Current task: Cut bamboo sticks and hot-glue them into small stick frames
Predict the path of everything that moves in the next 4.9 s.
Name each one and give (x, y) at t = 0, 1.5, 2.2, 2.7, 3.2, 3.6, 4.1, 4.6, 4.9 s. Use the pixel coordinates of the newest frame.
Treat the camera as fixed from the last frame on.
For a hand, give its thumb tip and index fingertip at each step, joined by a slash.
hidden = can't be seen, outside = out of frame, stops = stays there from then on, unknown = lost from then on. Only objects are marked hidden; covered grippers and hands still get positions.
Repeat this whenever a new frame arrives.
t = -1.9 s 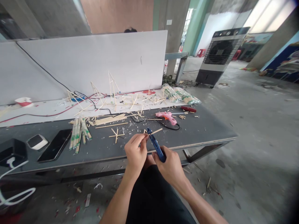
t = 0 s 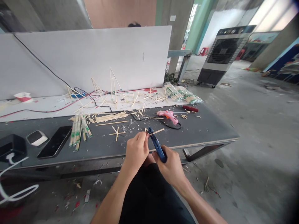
blue-handled cutter: (157, 146) (157, 147) (158, 148) (166, 140) (195, 120) (198, 120) stops
A-shaped bamboo stick frame: (146, 130) (146, 130) (146, 130) (146, 130) (146, 130) (146, 130) (148, 132) (147, 134) (146, 136)
short bamboo stick: (152, 134) (152, 135) (152, 136) (149, 137) (138, 140) (145, 140) (157, 137) (159, 141) (157, 140)
left hand: (147, 135)/(147, 142) (147, 135)/(146, 145) (148, 136)/(144, 147) (148, 135)/(150, 143) (139, 135)/(140, 136) (146, 139)/(146, 139) (145, 128)/(146, 126) (144, 132)/(146, 131) (145, 133)/(143, 134)
right hand: (155, 152)/(159, 158) (156, 153)/(159, 159) (157, 154)/(159, 158) (161, 148)/(165, 154) (191, 123)/(204, 124) (171, 132)/(170, 129) (158, 139)/(158, 140) (158, 141)/(159, 143) (159, 141)/(159, 142)

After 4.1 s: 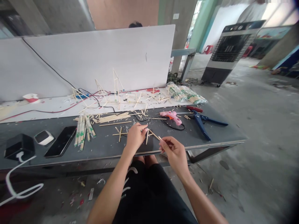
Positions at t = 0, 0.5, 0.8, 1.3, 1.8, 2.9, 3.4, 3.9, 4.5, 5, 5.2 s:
pink hot glue gun: (171, 116) (171, 116) (171, 116) (171, 116) (171, 116) (171, 116) (171, 116) (174, 109) (188, 102) (167, 110) (166, 111)
short bamboo stick: (160, 139) (162, 143) (160, 142) (162, 141) (157, 141) (160, 134) (160, 134) (160, 134) (149, 115) (142, 107) (143, 106)
left hand: (147, 130)/(149, 127) (147, 134)/(149, 133) (148, 135)/(146, 136) (147, 135)/(148, 137) (146, 136)/(147, 137) (144, 137)/(144, 135) (144, 135)/(145, 134) (150, 131)/(154, 132) (152, 116)/(154, 116) (142, 105)/(141, 106) (143, 105)/(142, 106)
right hand: (161, 141)/(161, 142) (161, 143)/(162, 145) (162, 143)/(162, 144) (164, 141)/(164, 142) (161, 143)/(159, 143) (163, 135)/(162, 136) (176, 123)/(173, 123) (178, 112)/(177, 115) (178, 108)/(180, 110) (159, 113)/(160, 112) (158, 116)/(160, 115)

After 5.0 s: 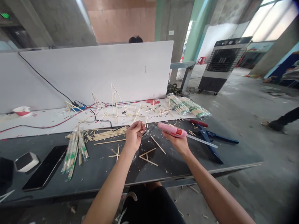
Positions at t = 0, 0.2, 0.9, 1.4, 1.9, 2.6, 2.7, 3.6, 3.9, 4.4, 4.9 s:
pink hot glue gun: (173, 131) (172, 132) (171, 133) (172, 132) (174, 130) (173, 125) (172, 124) (175, 128) stops
short bamboo stick: (143, 125) (145, 125) (147, 125) (147, 126) (146, 125) (142, 127) (142, 126) (153, 145) (160, 158) (164, 156) (177, 162)
left hand: (143, 123)/(142, 123) (144, 123)/(143, 123) (146, 125)/(146, 124) (146, 125)/(146, 124) (145, 124)/(144, 124) (141, 124)/(141, 124) (141, 123)/(141, 125) (155, 138)/(157, 145) (158, 149)/(157, 155) (162, 161)/(161, 167) (146, 153)/(146, 158)
right hand: (162, 133)/(163, 130) (162, 135)/(163, 134) (165, 137)/(163, 135) (165, 136)/(162, 133) (164, 133)/(165, 131) (169, 128)/(173, 132) (169, 126)/(174, 130) (155, 146)/(155, 140) (160, 160)/(157, 154) (165, 161)/(162, 157) (177, 165)/(173, 161)

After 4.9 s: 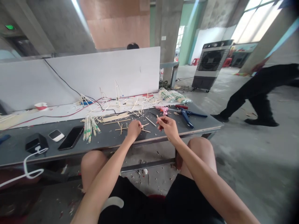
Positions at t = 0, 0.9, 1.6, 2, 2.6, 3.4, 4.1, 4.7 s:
A-shaped bamboo stick frame: (144, 128) (144, 128) (142, 122) (144, 122) stops
short bamboo stick: (158, 118) (157, 115) (156, 117) (150, 121) (148, 122) stops
left hand: (142, 125)/(142, 129) (140, 124)/(140, 125) (138, 121)/(140, 122) (140, 121)/(141, 121) (142, 121)/(143, 122) stops
right hand: (157, 118)/(157, 121) (157, 116)/(158, 118) (158, 118)/(158, 118) (152, 121)/(152, 121) (151, 122)/(150, 123) stops

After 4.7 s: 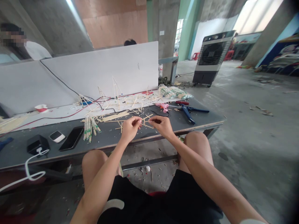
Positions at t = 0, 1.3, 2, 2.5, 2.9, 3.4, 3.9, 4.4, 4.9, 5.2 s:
right hand: (149, 121)/(149, 122) (149, 122)/(148, 122) (148, 122)/(148, 122) (149, 122)/(148, 122) (153, 118)/(152, 117) (151, 118)/(147, 118) (150, 120)/(149, 120) (160, 111)/(162, 114) (165, 122)/(164, 121) (151, 118)/(149, 118)

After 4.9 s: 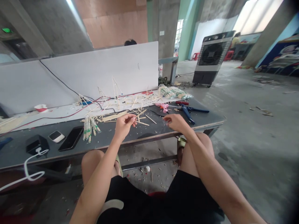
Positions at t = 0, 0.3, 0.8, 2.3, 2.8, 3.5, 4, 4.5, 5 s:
A-shaped bamboo stick frame: (140, 119) (143, 120) (144, 121) (144, 122) (143, 120) (144, 123) (141, 120) (144, 124) (141, 123)
short bamboo stick: (143, 118) (146, 119) (146, 120) (146, 121) (145, 120) (146, 122) (144, 120) (145, 123) (142, 123)
left hand: (136, 118)/(137, 117) (139, 119)/(139, 119) (140, 119)/(141, 119) (141, 120)/(141, 120) (139, 119)/(139, 119) (140, 120)/(140, 120) (138, 118)/(139, 118) (141, 121)/(141, 121) (140, 122)/(140, 122)
right hand: (164, 122)/(163, 121) (151, 118)/(148, 118) (148, 121)/(147, 122) (147, 122)/(146, 123) (153, 118)/(151, 117) (148, 123)/(148, 126) (159, 113)/(157, 115) (146, 124)/(144, 121) (161, 110)/(161, 114)

